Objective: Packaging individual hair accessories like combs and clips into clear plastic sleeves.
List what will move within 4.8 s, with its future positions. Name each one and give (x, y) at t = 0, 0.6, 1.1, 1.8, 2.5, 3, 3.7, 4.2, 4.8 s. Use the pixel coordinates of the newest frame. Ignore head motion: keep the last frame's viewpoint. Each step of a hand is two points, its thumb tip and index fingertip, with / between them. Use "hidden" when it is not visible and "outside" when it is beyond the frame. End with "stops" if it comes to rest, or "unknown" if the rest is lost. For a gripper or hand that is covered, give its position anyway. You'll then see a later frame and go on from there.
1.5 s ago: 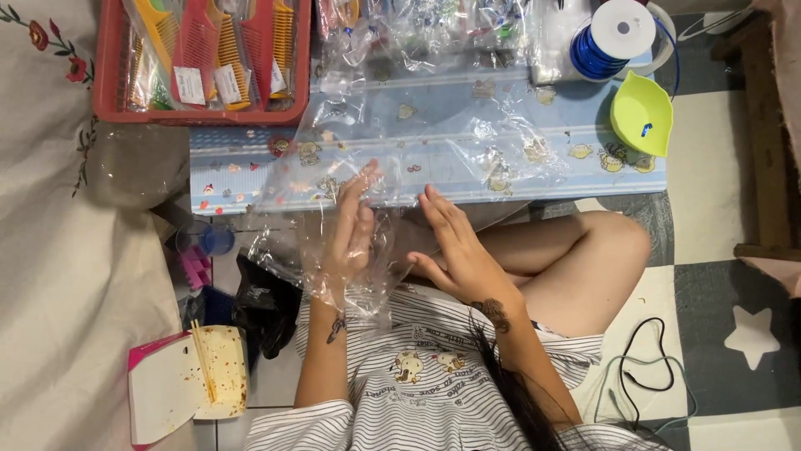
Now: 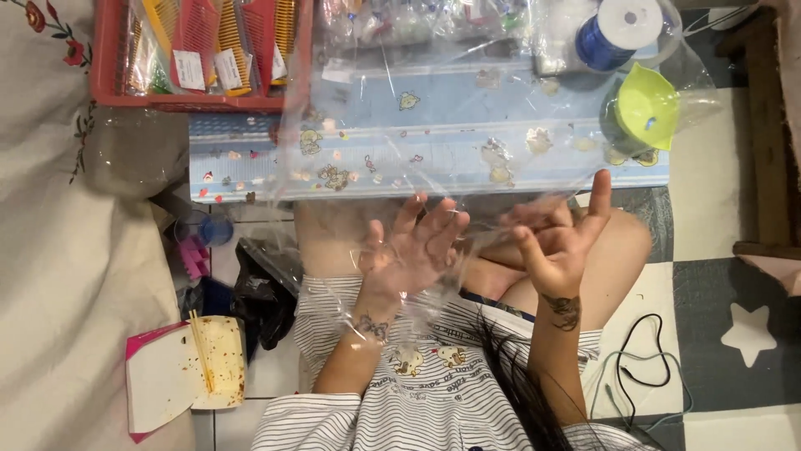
large clear plastic bag: (469, 157) (500, 176) (469, 165) (470, 154) (464, 157) (451, 144) outside outside outside
left hand: (372, 222)/(418, 192) (396, 282)/(404, 233) (313, 296)/(330, 258) (375, 235)/(358, 194) (402, 357)/(351, 231) (326, 288)/(334, 244) (244, 170)/(268, 127) (269, 128)/(294, 89) outside
right hand: (514, 230)/(607, 180) (590, 196)/(650, 158) (578, 158)/(615, 115) (556, 168)/(612, 113) (559, 165)/(617, 117) (563, 141)/(586, 88) outside (472, 241)/(518, 146) outside

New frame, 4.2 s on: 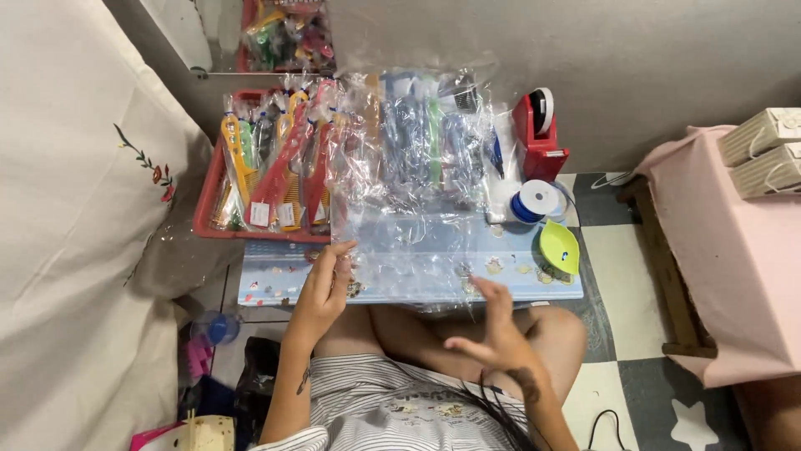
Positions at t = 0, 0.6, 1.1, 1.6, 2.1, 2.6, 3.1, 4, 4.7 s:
large clear plastic bag: (407, 188) (430, 159) (407, 173) (417, 150) (467, 187) (506, 201) (536, 192) (460, 203) (411, 246)
left hand: (345, 264)/(357, 242) (358, 178)/(376, 156) (342, 263)/(361, 244) (368, 201)/(376, 178) (499, 336)/(541, 319) outside unknown
right hand: (455, 333)/(480, 272) (538, 192)/(535, 192) (471, 248)/(478, 249) (546, 215)/(566, 203) (475, 244)/(455, 220) (464, 212)/(490, 155) (605, 181)/(587, 126) (466, 183)/(451, 156) (392, 259)/(365, 229)

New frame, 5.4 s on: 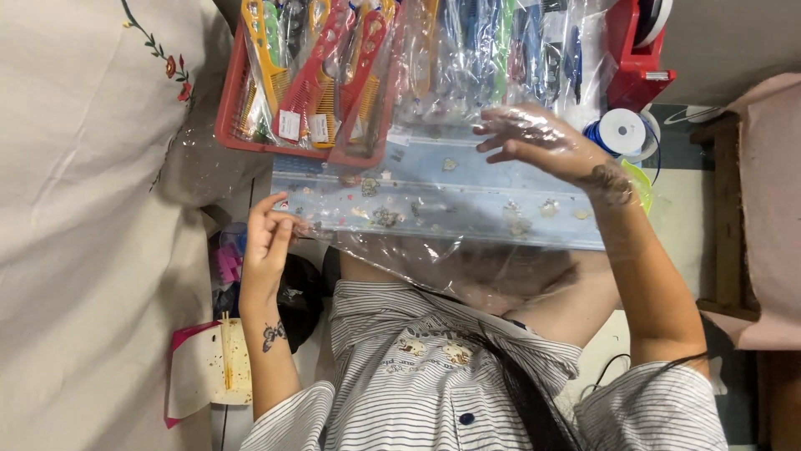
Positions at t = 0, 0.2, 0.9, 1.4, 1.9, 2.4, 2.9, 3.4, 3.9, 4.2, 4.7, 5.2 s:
large clear plastic bag: (463, 182) (485, 182) (372, 194) (402, 214) (247, 161) (235, 190) (258, 181) (347, 136) (358, 149) (355, 150) (365, 155) (384, 177)
wrapped red comb: (310, 73) (310, 73) (310, 73) (310, 73) (310, 73) (312, 47) outside (777, 177) (514, 246) (501, 239) (488, 215) (388, 198)
left hand: (286, 221)/(281, 194) (294, 230)/(289, 196) (302, 265)/(283, 215) (344, 278)/(327, 216) (221, 266)/(184, 220) (220, 279)/(187, 234) (247, 266)/(223, 209) (320, 211)/(300, 141) (336, 204)/(309, 162) (340, 205)/(315, 163) (351, 208)/(333, 164) (369, 217)/(387, 206)
right hand: (501, 152)/(479, 117) (538, 94)/(492, 118) (420, 237)/(393, 211) (386, 244)/(335, 179) (440, 191)/(415, 167) (328, 47)/outside outside (644, 245)/(631, 218) (574, 261)/(560, 259) (572, 260)/(564, 248) (555, 248)/(548, 234) (464, 221)/(457, 199)

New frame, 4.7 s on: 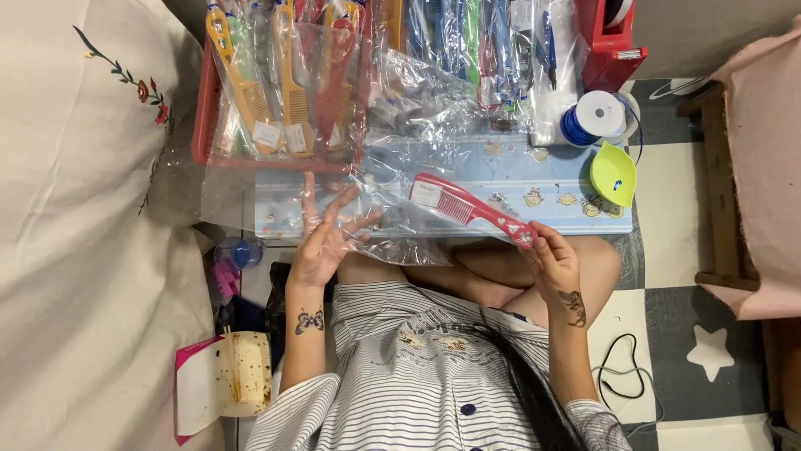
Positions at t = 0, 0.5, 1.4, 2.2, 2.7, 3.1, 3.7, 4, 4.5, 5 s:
large clear plastic bag: (338, 163) (359, 184) (361, 191) (352, 186) (292, 206) (308, 219) (327, 216) (368, 188) (365, 169) (399, 183)
wrapped red comb: (473, 209) (368, 203) (290, 211) (268, 211) (209, 241) (226, 236) (243, 227) (271, 201) (291, 192) (317, 200)
wrapped red comb: (334, 78) (334, 78) (334, 78) (334, 78) (334, 78) (330, 78) (389, 57) (545, 33) (568, 244) (483, 219)
left hand: (328, 217)/(308, 175) (348, 224)/(365, 212) (345, 218)/(361, 190) (322, 223)/(306, 180) (257, 247)/(236, 205) (277, 255)/(264, 208) (296, 255)/(287, 202) (318, 227)/(309, 180) (333, 207)/(322, 164) (364, 216)/(357, 174)
right hand: (541, 237)/(533, 223) (445, 219)/(437, 197) (360, 244)/(342, 217) (371, 247)/(353, 230) (430, 70)/(424, 59) (328, 43)/outside (435, 17)/outside (622, 90)/(649, 95) (628, 266)/(640, 266) (539, 236)/(540, 230)

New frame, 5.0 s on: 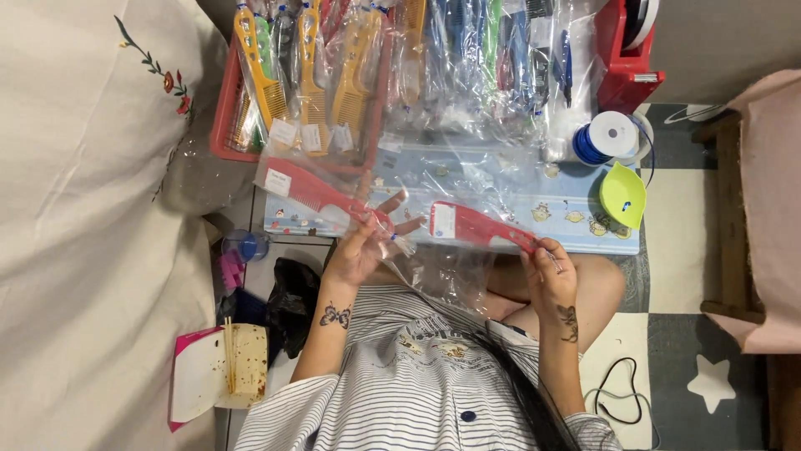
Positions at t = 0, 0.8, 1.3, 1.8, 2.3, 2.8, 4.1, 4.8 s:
large clear plastic bag: (407, 188) (415, 199) (436, 198) (513, 253) (508, 245) (506, 243) (494, 244) (472, 233)
wrapped red comb: (325, 198) (336, 204) (350, 215) (434, 254) (416, 226) (423, 235) (417, 243) (411, 234)
wrapped red comb: (488, 229) (375, 191) (352, 186) (452, 235) (441, 211) (448, 221) (434, 223) (433, 217)
left hand: (370, 217)/(366, 176) (390, 227)/(402, 214) (409, 239)/(418, 227) (467, 298)/(481, 294) (420, 267)/(421, 245) (434, 203)/(438, 169) (428, 210)/(432, 178) (375, 196)/(381, 162)
right hand: (543, 251)/(544, 244) (446, 266)/(439, 219) (425, 253)/(418, 208) (501, 313)/(501, 276) (479, 285)/(483, 251) (472, 282)/(474, 248) (729, 301)/(716, 291) (482, 259)/(473, 238)

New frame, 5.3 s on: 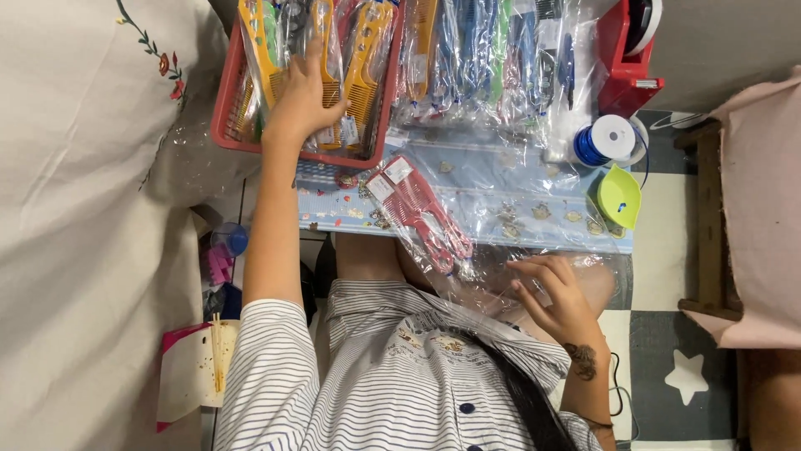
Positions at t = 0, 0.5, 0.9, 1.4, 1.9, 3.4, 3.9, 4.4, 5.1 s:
large clear plastic bag: (494, 232) (510, 236) (510, 236) (521, 238) (508, 241) (497, 229) stops
wrapped yellow comb: (325, 73) (484, 179) (594, 306) (613, 325) (528, 271) (449, 191) stops
wrapped blue comb: hidden (324, 78) (324, 78) (324, 78) (324, 78) (324, 78) (324, 78) (326, 61) (538, 330)
left hand: (347, 100)/(317, 39) (417, 198)/(475, 163) (532, 313)/(571, 285) (501, 277)/(513, 243) (443, 217)/(450, 188) (443, 220)/(454, 192) (365, 148)/(367, 108) (336, 110)/(338, 84) (496, 346)/(527, 366)
right hand: (514, 289)/(511, 265) (558, 309)/(569, 264) (655, 338)/(648, 326) (682, 362)/(672, 346) (586, 304)/(586, 291) (497, 265)/(505, 244) (614, 297)/(612, 285) (602, 306)/(598, 292) (614, 326)/(588, 329)

